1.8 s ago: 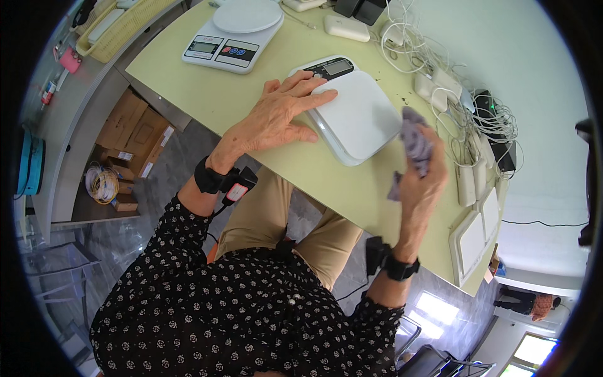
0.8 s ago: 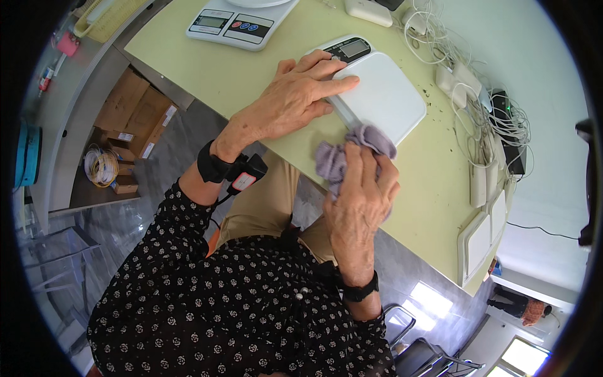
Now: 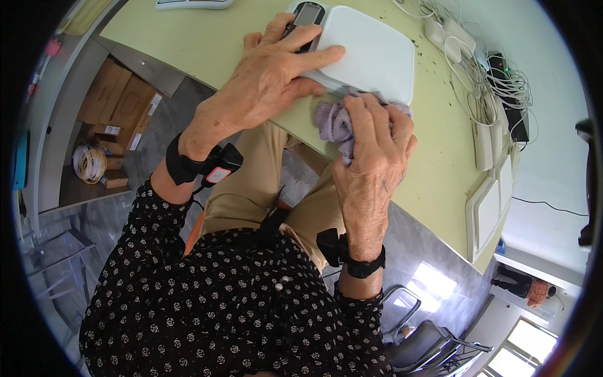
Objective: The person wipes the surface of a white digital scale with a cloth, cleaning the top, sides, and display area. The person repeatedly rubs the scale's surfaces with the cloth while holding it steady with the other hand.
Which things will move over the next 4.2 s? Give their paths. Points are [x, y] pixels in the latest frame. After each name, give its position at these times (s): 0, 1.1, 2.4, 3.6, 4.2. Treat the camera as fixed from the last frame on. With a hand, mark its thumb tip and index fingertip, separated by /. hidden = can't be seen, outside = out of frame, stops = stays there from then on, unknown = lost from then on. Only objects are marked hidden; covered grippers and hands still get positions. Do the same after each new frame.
white digital scale with black oval panel: [352, 55] [352, 57] [361, 53] [361, 58] [353, 76]
purple cleaning cloth: [352, 123] [385, 129] [375, 121] [326, 116] [414, 136]
left hand: [307, 88]/[339, 55] [297, 84]/[340, 54] [300, 91]/[327, 52] [290, 85]/[326, 50] [275, 80]/[316, 54]
right hand: [364, 153]/[360, 105] [370, 151]/[386, 109] [360, 137]/[373, 104] [299, 118]/[311, 95] [411, 156]/[422, 121]

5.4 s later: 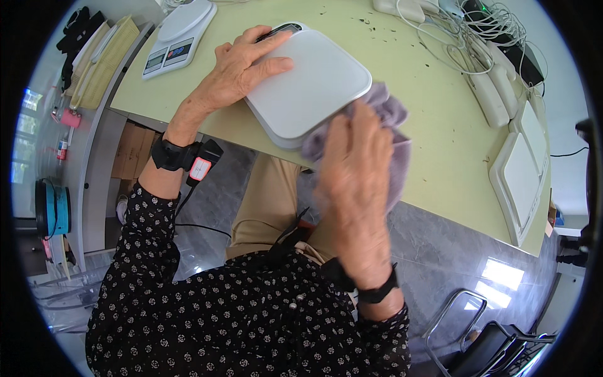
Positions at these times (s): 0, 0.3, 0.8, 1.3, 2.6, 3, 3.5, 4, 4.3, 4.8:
white digital scale with black oval panel: [300, 83] [300, 84] [293, 82] [293, 78] [299, 75] [301, 79] [284, 77] [280, 88] stops
purple cleaning cloth: [366, 141] [349, 153] [341, 149] [352, 139] [334, 151] [389, 98] [364, 112] [346, 122] [354, 103] [366, 81]
left hand: [281, 67]/[282, 38] [280, 68]/[282, 39] [272, 61]/[276, 34] [269, 55]/[271, 31] [270, 64]/[269, 37] [278, 67]/[279, 40] [265, 63]/[254, 43] [274, 67]/[283, 43] stops
right hand: [339, 144]/[346, 123] [329, 165]/[330, 138] [310, 159]/[319, 141] [311, 144]/[327, 121] [307, 149]/[309, 135] [379, 106]/[376, 91] [357, 130]/[355, 104] [325, 140]/[324, 129] [333, 117]/[330, 104] [342, 79]/[343, 70]

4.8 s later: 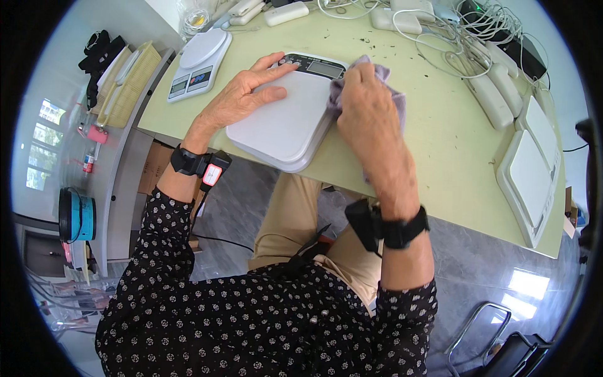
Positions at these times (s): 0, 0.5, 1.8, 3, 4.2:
white digital scale with black oval panel: [290, 109] [290, 110] [283, 109] [301, 106] [317, 100]
purple cleaning cloth: [367, 98] [353, 134] [420, 138] [350, 172] [374, 151]
left hand: [282, 94]/[294, 69] [285, 94]/[294, 69] [275, 90]/[287, 68] [295, 88]/[297, 66] [305, 81]/[294, 64]
right hand: [346, 98]/[346, 90] [329, 144]/[329, 136] [447, 105]/[435, 96] [357, 132]/[355, 117] [382, 115]/[380, 102]

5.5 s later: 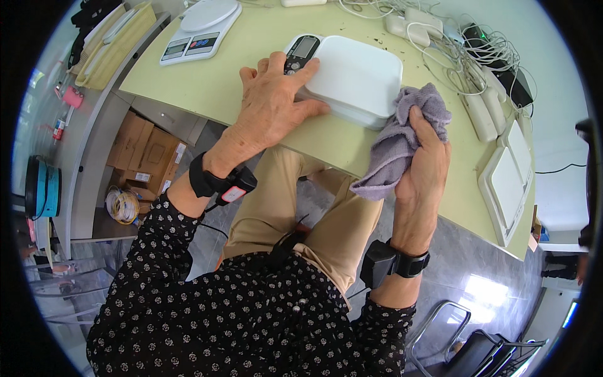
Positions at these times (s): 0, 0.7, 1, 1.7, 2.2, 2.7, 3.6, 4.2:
white digital scale with black oval panel: [345, 77] [349, 91] [354, 90] [356, 88] [351, 86] stops
purple cleaning cloth: [403, 136] [401, 151] [376, 151] [407, 99] [380, 83] [399, 101] [338, 73] [406, 121]
left hand: [320, 112]/[313, 66] [335, 135]/[333, 92] [332, 146]/[353, 108] [349, 137]/[324, 60] [349, 147]/[321, 74] [351, 146]/[321, 75] stops
right hand: [415, 107]/[411, 96] [419, 130]/[419, 118] [384, 133]/[390, 114] [437, 66]/[435, 58] [369, 85]/[369, 65] [394, 83]/[391, 67] [322, 60]/[320, 46] [411, 99]/[419, 100]

